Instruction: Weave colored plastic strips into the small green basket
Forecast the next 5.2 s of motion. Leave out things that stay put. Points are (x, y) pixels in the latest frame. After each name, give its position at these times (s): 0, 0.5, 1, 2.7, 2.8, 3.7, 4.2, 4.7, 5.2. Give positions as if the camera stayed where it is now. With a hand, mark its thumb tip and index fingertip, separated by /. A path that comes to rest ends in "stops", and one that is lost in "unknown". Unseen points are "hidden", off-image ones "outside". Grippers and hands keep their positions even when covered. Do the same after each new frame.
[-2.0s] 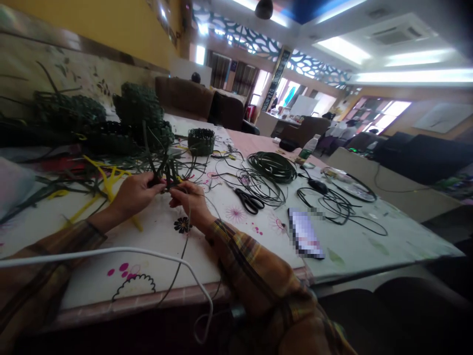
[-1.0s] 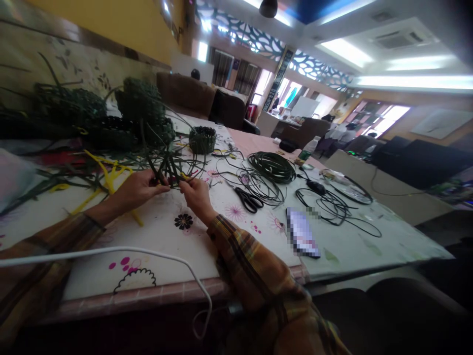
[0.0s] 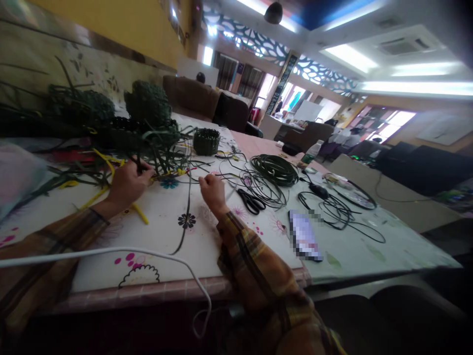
partly woven green basket with loose strips: (163, 162) (170, 168) (174, 171) (171, 168) (170, 168) (187, 166) (178, 171) stops
left hand: (154, 170)/(151, 171) (166, 181)/(163, 180) (173, 185)/(169, 184) (167, 173)/(162, 174) (167, 173)/(162, 174) (157, 166)/(161, 164) (171, 179)/(168, 167) (167, 176)/(161, 172) (169, 176)/(163, 172)
right hand: (198, 178)/(201, 185) (174, 188)/(166, 184) (172, 183)/(173, 187) (180, 184)/(174, 181) (178, 185)/(173, 181) (205, 171)/(203, 175) (190, 179)/(188, 183) stops

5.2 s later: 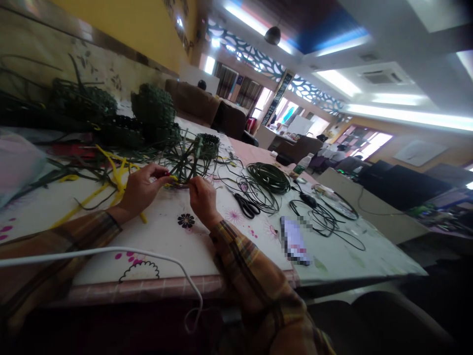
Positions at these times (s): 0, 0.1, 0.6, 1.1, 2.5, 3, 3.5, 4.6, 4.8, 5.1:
partly woven green basket with loose strips: (182, 172) (182, 171) (181, 172) (179, 175) (173, 175) (174, 174) (174, 174) (176, 173) stops
left hand: (173, 177)/(167, 172) (171, 177)/(166, 175) (174, 179)/(170, 175) (168, 176)/(167, 180) (179, 179)/(174, 179) (181, 187)/(175, 181) (177, 181)/(173, 180) (176, 188)/(171, 189) (179, 190)/(172, 190) (174, 184)/(167, 184)
right hand: (191, 184)/(189, 188) (190, 185)/(188, 188) (188, 186)/(187, 191) (184, 189)/(184, 194) (180, 190)/(181, 195) (179, 190)/(181, 196) (181, 190)/(182, 195) (181, 186)/(182, 192) (184, 182)/(186, 189) (192, 179)/(185, 182)

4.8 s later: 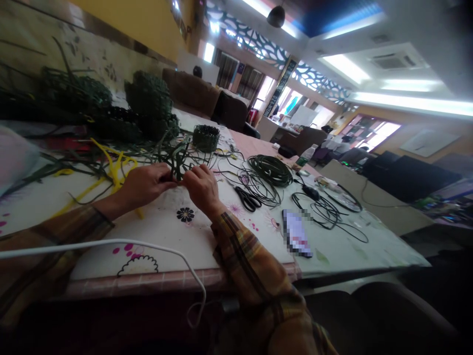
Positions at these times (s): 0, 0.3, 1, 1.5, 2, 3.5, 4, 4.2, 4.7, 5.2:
left hand: (177, 184)/(170, 184) (172, 177)/(164, 178) (166, 171)/(160, 174) (176, 180)/(167, 184) (176, 183)/(168, 186) unknown
right hand: (181, 175)/(184, 183) (189, 172)/(183, 175) (180, 181)/(175, 185) (183, 176)/(178, 170) (186, 171)/(184, 169) (177, 179)/(174, 171) (181, 178)/(177, 181) (177, 180)/(175, 179) (186, 179)/(185, 181) (186, 177)/(185, 179)

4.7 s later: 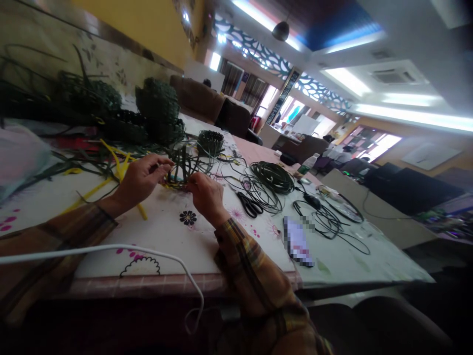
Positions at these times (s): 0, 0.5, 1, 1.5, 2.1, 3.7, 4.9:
left hand: (170, 165)/(169, 167) (179, 176)/(178, 169) (177, 177)/(175, 175) (182, 179)/(178, 168) (186, 184)/(182, 183) (178, 179)/(172, 181) (188, 193)/(182, 197)

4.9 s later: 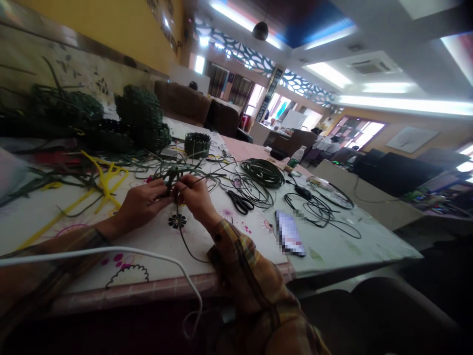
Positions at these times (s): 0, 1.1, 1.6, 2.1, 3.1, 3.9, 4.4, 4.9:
partly woven green basket with loose strips: (171, 183) (164, 179) (170, 179) (173, 183) (164, 178) (165, 178) (163, 180) (161, 178)
left hand: (173, 197)/(169, 202) (160, 181)/(152, 188) (165, 186)/(158, 193) (171, 192)/(167, 197) (163, 183)/(159, 188) (163, 182)/(161, 179) (164, 184)/(162, 183) unknown
right hand: (171, 181)/(177, 187) (172, 175)/(165, 183) (174, 181)/(167, 185) (177, 177)/(178, 187) (169, 176)/(170, 184) (179, 177)/(183, 191) (169, 185)/(168, 180) (172, 189)/(169, 196)

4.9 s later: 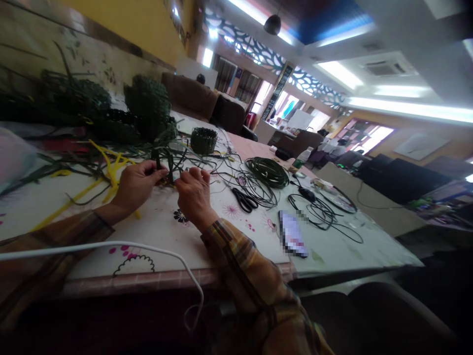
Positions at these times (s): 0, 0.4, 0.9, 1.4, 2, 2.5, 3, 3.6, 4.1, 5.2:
partly woven green basket with loose strips: (169, 172) (170, 170) (165, 170) (174, 171) (181, 170) (175, 170) (172, 171) (171, 173) (170, 186) (172, 190)
right hand: (180, 183)/(176, 190) (172, 182)/(173, 188) (178, 186)/(173, 185) (186, 173)/(183, 174) (196, 168)/(196, 169) (190, 171)/(188, 176) (187, 174)/(184, 179) (182, 179)/(180, 183) (180, 204)/(180, 204) (182, 206)/(183, 206)

